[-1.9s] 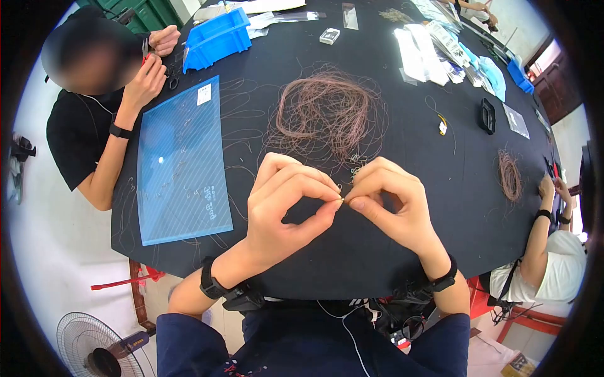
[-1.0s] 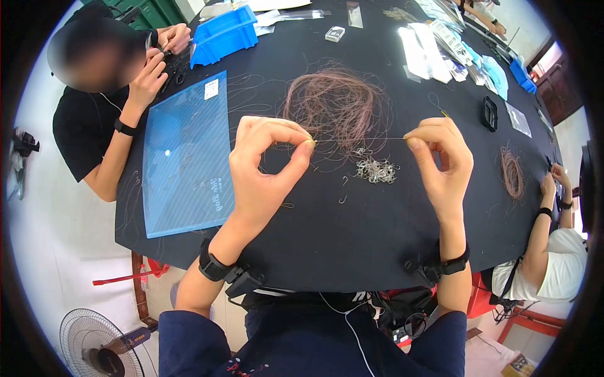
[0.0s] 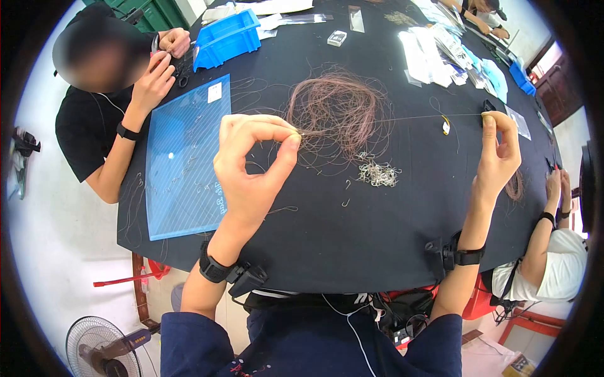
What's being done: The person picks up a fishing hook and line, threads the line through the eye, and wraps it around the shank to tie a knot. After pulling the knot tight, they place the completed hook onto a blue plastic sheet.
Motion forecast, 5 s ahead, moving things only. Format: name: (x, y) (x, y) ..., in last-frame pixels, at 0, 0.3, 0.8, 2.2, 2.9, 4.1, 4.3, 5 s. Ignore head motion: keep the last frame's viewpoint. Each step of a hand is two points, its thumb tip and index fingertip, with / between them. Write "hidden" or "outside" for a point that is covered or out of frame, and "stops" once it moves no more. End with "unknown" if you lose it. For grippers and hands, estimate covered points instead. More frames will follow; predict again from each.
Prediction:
small metal fishing hook: (299, 133) (297, 132) (292, 131) (350, 272) (353, 274) (358, 238) (360, 236) (362, 226)
thin brown fishing line: (392, 119) (400, 117) (406, 117) (357, 264) (356, 275) (364, 234) (356, 250) (351, 249)
left hand: (292, 139)/(287, 140) (291, 138)/(287, 139) (287, 137)/(282, 137) (342, 283)/(342, 261) (344, 282)/(345, 260) (352, 249)/(345, 225) (352, 246)/(345, 223) (351, 235)/(351, 216)
right hand: (487, 116)/(487, 114) (503, 118)/(501, 115) (515, 123)/(514, 120) (367, 263)/(360, 260) (367, 268)/(353, 262) (367, 227)/(368, 223) (360, 230)/(365, 224) (367, 227)/(368, 215)

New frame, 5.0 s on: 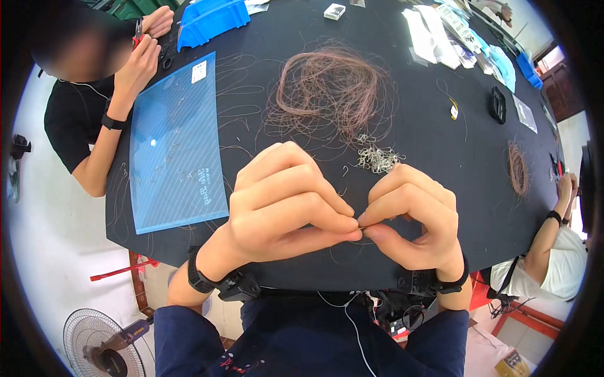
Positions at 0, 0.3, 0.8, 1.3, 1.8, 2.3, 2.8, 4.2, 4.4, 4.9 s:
small metal fishing hook: (361, 229) (361, 226) (359, 224) (353, 220) (362, 214) (359, 210) (361, 212) (362, 213) (360, 208) (358, 208)
left hand: (348, 238)/(348, 218) (351, 236)/(350, 217) (350, 237)/(344, 216) (358, 224)/(351, 204) (338, 206)/(343, 201) (331, 206)/(347, 204) (333, 211)/(345, 202) (339, 207)/(345, 202) (334, 202)/(340, 202) (339, 208)/(338, 204)
right hand: (368, 229)/(370, 217) (368, 222)/(369, 218) (367, 223)/(369, 213) (363, 216)/(368, 210) (373, 216)/(382, 198) (365, 213)/(368, 199) (369, 215)/(371, 199) (374, 211)/(369, 198) (369, 213)/(373, 192) (372, 206)/(371, 195)

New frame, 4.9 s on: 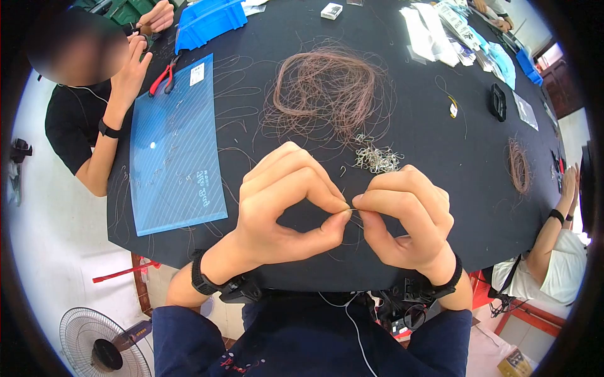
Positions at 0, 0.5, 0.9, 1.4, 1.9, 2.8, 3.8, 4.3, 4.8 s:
small metal fishing hook: (353, 209) (356, 209) (356, 202) (355, 200) (360, 197) (360, 229) (356, 178) (353, 182) (318, 150)
thin brown fishing line: (345, 247) (346, 246) (345, 245) (347, 244) (349, 243) (363, 228) (352, 231) (350, 228) (334, 184)
left hand: (334, 210)/(333, 206) (338, 209)/(334, 208) (347, 212)/(334, 212) (346, 209)/(336, 207) (350, 208)/(348, 194) (359, 229)/(361, 223) (347, 189)/(328, 162) (345, 187)/(344, 175) (307, 153)/(302, 144)
right hand: (368, 207)/(366, 197) (366, 203)/(367, 189) (370, 198)/(366, 185) (366, 199)/(368, 190) (369, 198)/(373, 190) (369, 226)/(377, 218) (361, 182)/(365, 174) (354, 188)/(357, 183) (343, 193)/(346, 188)

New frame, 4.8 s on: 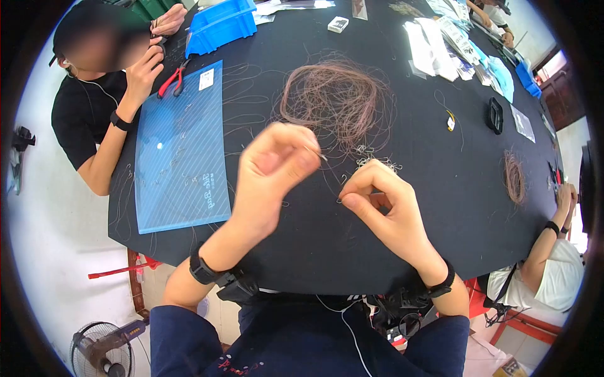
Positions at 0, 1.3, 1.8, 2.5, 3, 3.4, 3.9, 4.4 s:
small metal fishing hook: (323, 157) hidden hidden hidden (135, 193) (137, 185) (127, 188) hidden
thin brown fishing line: (336, 190) hidden (262, 300) (134, 279) (129, 243) (126, 226) (113, 217) (113, 217)
left hand: (314, 160)/(309, 151) (318, 263)/(314, 260) (177, 316)/(181, 306) (129, 259)/(125, 258) (132, 197)/(129, 195) (134, 186)/(131, 183) (107, 205)/(104, 206) (142, 99)/(141, 92)
right hand: (344, 199)/(347, 195) (340, 210)/(321, 180) (317, 272)/(315, 279) (316, 239)/(312, 248) stops

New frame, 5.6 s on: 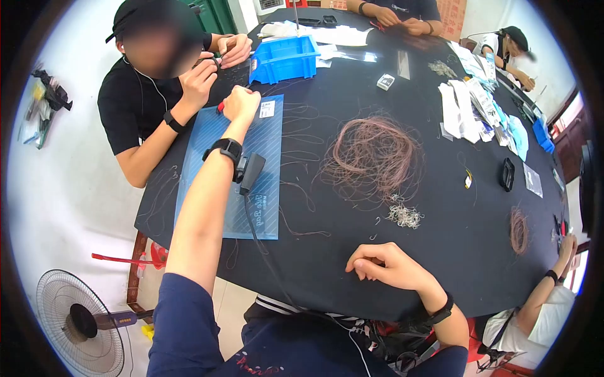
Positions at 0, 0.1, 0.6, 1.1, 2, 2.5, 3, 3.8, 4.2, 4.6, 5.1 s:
thin brown fishing line: hidden hidden hidden hidden (452, 197) (452, 197) (452, 197) (452, 197) (452, 197) (444, 205) (441, 203)
left hand: (255, 95)/(249, 94) (254, 98)/(248, 96) (242, 95)/(234, 94) (257, 96)/(253, 92) outside outside outside (369, 238)/(374, 230) (373, 247)/(381, 243) (370, 248)/(377, 246) (371, 253)/(378, 251)
right hand: (356, 262)/(349, 268) (356, 262)/(349, 268) (357, 261)/(350, 267) (358, 260)/(351, 266) (364, 244)/(355, 251) (365, 244)/(356, 251) (367, 244)/(356, 250) (441, 153)/(440, 135) (459, 216)/(452, 213) (438, 233)/(445, 230) (439, 233)/(442, 232)

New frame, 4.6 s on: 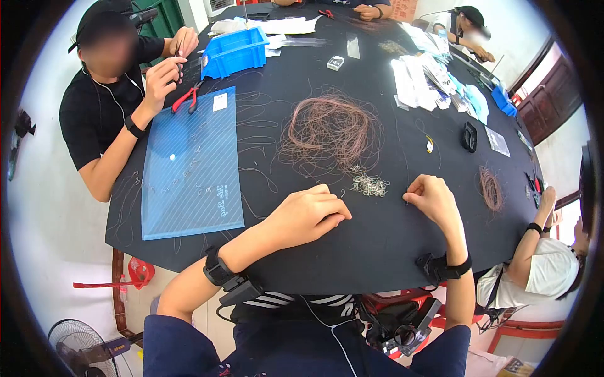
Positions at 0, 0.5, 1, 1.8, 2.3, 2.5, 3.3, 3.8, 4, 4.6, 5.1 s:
thin brown fishing line: (407, 162) (404, 161) (403, 166) (400, 155) (358, 141) (343, 176) (338, 179) (357, 173) (368, 190) (369, 192) (339, 225)
small metal fishing hook: (342, 209) (342, 209) (342, 209) (342, 209) (342, 209) (342, 209) (342, 209) (342, 209) (342, 209) (342, 210) (342, 189)
left hand: (340, 219)/(346, 216) (342, 224)/(348, 221) (343, 227)/(348, 225) (343, 228)/(350, 224) (335, 203)/(340, 178) (336, 206)/(343, 194) (331, 201)/(332, 193) (341, 235)/(346, 232) (323, 270)/(327, 281) (329, 220)/(344, 206) (335, 190)/(340, 184)
right hand: (408, 198)/(415, 193) (409, 197)/(412, 197) (412, 202)/(416, 199) (407, 200)/(409, 196) (354, 200)/(348, 188) (350, 203)/(342, 194) (345, 204)/(345, 199) (366, 177)/(365, 176) (397, 151)/(394, 154) (419, 153)/(416, 161) (346, 202)/(349, 197)

